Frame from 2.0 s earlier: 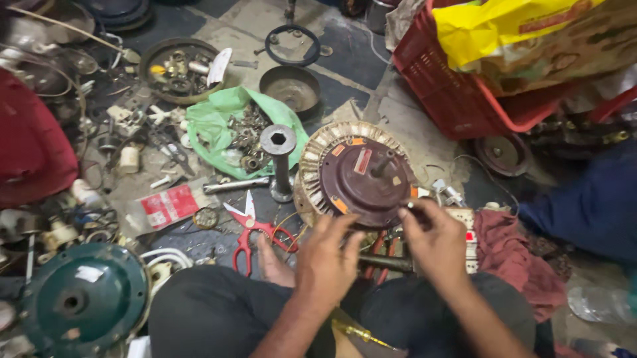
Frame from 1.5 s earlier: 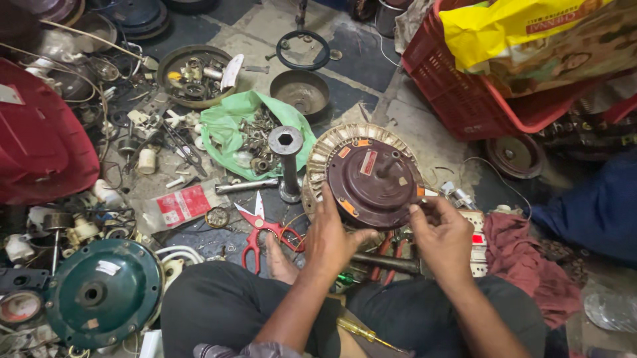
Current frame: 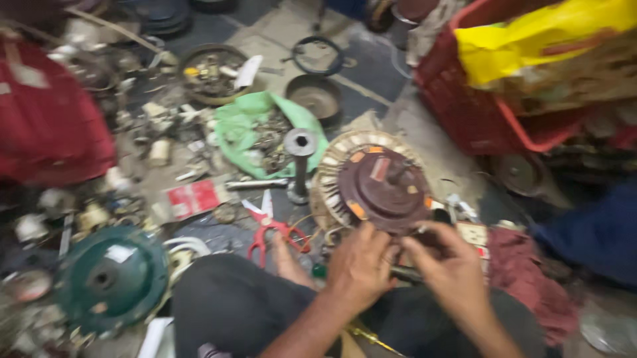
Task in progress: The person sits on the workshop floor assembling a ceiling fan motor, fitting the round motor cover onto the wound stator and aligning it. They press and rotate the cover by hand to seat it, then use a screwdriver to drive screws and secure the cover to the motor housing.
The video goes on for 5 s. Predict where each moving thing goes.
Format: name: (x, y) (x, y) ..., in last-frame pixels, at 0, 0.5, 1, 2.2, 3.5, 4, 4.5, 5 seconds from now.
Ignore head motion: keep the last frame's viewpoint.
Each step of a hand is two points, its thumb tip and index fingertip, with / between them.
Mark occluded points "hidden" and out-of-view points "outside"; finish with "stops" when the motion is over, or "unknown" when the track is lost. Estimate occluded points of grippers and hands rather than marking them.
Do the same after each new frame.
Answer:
long metal screw: hidden (351, 229) (335, 246) (335, 199) (340, 200) stops
left hand: (393, 250)/(385, 232) (352, 249)/(351, 261) (331, 250)/(350, 261) (338, 213)/(345, 228) (342, 214)/(347, 228) (343, 213)/(347, 230) stops

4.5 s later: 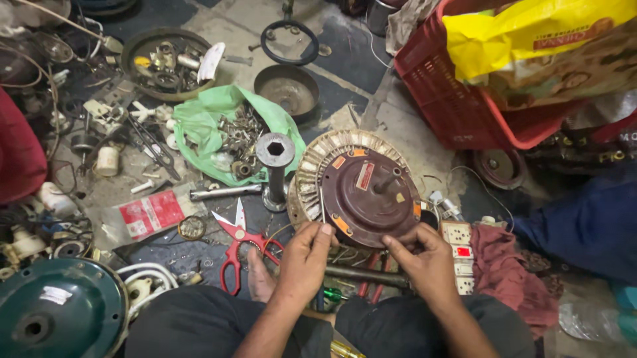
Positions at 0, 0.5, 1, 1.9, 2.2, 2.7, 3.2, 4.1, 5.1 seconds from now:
long metal screw: (323, 210) (326, 208) (338, 207) hidden hidden hidden hidden (431, 214) (420, 226)
left hand: (326, 228)/(330, 244) (331, 228)/(334, 243) (339, 231)/(335, 235) (364, 263)/(355, 262) (270, 253)/(272, 243) (207, 240)/(206, 236) (339, 286)/(345, 267) (323, 185)/(311, 164) (323, 190)/(309, 171)
right hand: (388, 242)/(398, 245) (391, 239)/(398, 239) (394, 237)/(399, 235) (381, 247)/(381, 238) (397, 252)/(387, 248) (352, 295)/(347, 286) (354, 281)/(349, 266) (423, 219)/(425, 210) (410, 230)/(414, 221)

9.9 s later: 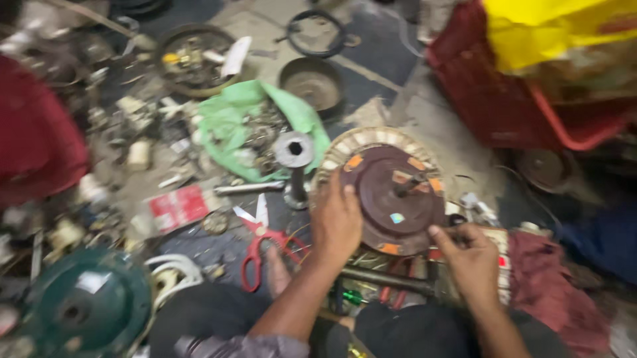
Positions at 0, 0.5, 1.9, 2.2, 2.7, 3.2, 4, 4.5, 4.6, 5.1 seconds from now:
long metal screw: hidden hidden hidden hidden hidden hidden hidden (371, 287) (384, 298) (407, 260)
left hand: (349, 190)/(337, 169) (352, 183)/(337, 164) (350, 184)/(336, 163) (351, 184)/(337, 163) (352, 183)/(338, 163) (224, 234)/(226, 218) (228, 261)/(230, 257) (362, 298)/(355, 291) (379, 306)/(377, 299) (361, 228)/(328, 209)
right hand: (436, 230)/(443, 233) (444, 224)/(452, 231) (440, 219)/(450, 231) (442, 221)/(449, 232) (441, 219)/(450, 225) (446, 221)/(452, 227) (449, 227)/(454, 227) (371, 310)/(371, 283) (383, 307)/(384, 289) (411, 291)/(413, 284)

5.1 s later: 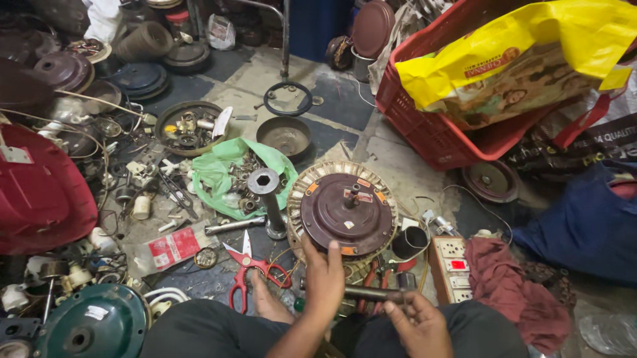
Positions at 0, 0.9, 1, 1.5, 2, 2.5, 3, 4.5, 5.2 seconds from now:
long metal screw: (372, 269) (398, 214) (398, 215) (392, 216) (395, 218) (397, 221) stops
left hand: (332, 247)/(303, 236) (304, 209)/(295, 196) stops
right hand: (389, 306)/(391, 299) (393, 218)/(396, 214) (392, 218)/(396, 214) (389, 221)/(391, 213) (390, 223)/(392, 216) (390, 224)/(395, 224) (390, 224)/(394, 224) (389, 221)/(394, 217) (393, 225)/(397, 222)

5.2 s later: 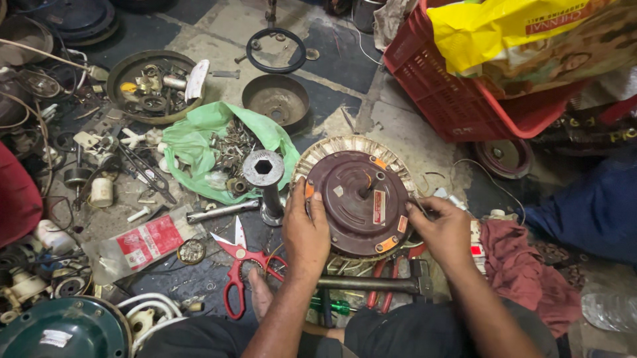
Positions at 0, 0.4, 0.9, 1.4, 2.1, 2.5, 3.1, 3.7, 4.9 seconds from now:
yellow-handled screwdriver: hidden hidden hidden outside outside outside (398, 332) (456, 278) (433, 212)
long metal screw: (418, 206) (413, 218) (412, 228) (411, 225) (413, 224) hidden hidden hidden hidden
left hand: (317, 193)/(301, 176) (312, 190)/(298, 175) (311, 184)/(300, 171) (310, 184)/(302, 170) (307, 185)/(302, 171) (342, 258)/(335, 251) outside/(350, 350) (401, 283)/(395, 271) (361, 260)/(310, 183)
right hand: (411, 209)/(414, 205) (408, 223)/(409, 215) (399, 232)/(401, 228) (398, 230)/(405, 229) (400, 229)/(407, 229) (392, 222)/(398, 224) (382, 307)/(378, 297) (454, 269)/(451, 247) (423, 213)/(435, 179)

